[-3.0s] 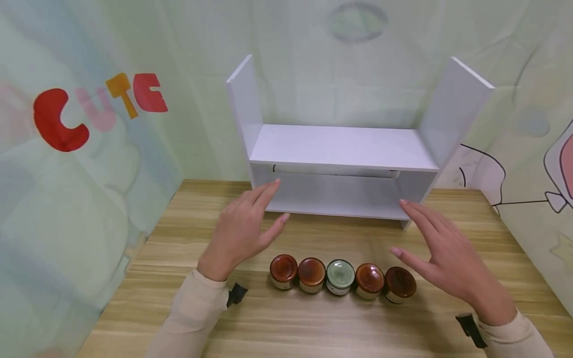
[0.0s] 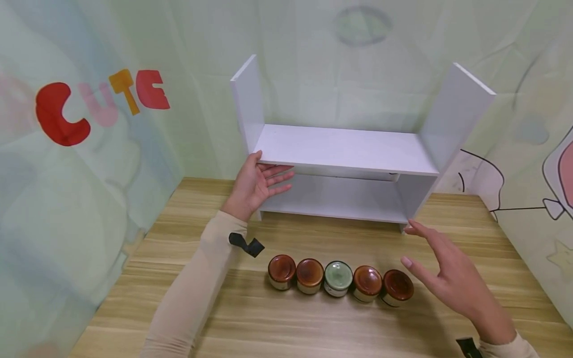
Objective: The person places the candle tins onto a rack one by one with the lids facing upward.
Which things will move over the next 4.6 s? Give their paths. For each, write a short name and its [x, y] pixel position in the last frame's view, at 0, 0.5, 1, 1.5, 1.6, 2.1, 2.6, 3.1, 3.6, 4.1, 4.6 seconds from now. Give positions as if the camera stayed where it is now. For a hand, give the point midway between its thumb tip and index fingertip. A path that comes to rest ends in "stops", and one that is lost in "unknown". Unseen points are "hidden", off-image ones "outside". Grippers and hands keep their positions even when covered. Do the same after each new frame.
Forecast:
right hand: [393, 240] [393, 242] [394, 245] [394, 249] [393, 251] [387, 261] [383, 274] [380, 281] stops

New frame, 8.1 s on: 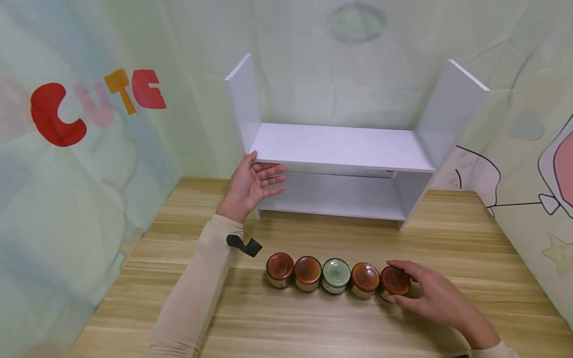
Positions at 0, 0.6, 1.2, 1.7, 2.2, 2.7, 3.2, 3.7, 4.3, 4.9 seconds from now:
right hand: [374, 279] [374, 280] [375, 280] [379, 281] [381, 279] [383, 278] [387, 276] [389, 283] [390, 285] [385, 282]

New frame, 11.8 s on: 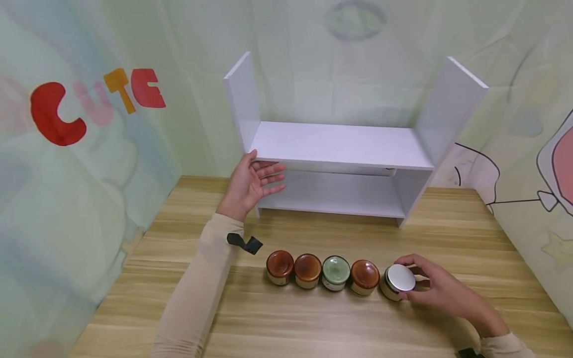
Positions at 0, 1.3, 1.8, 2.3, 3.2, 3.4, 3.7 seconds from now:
amber candle jar with silver lid: [397, 282] [397, 280] [399, 271] [402, 253] [396, 216] [397, 210] [398, 201]
right hand: [385, 278] [384, 277] [388, 266] [392, 245] [384, 210] [384, 204] [385, 195]

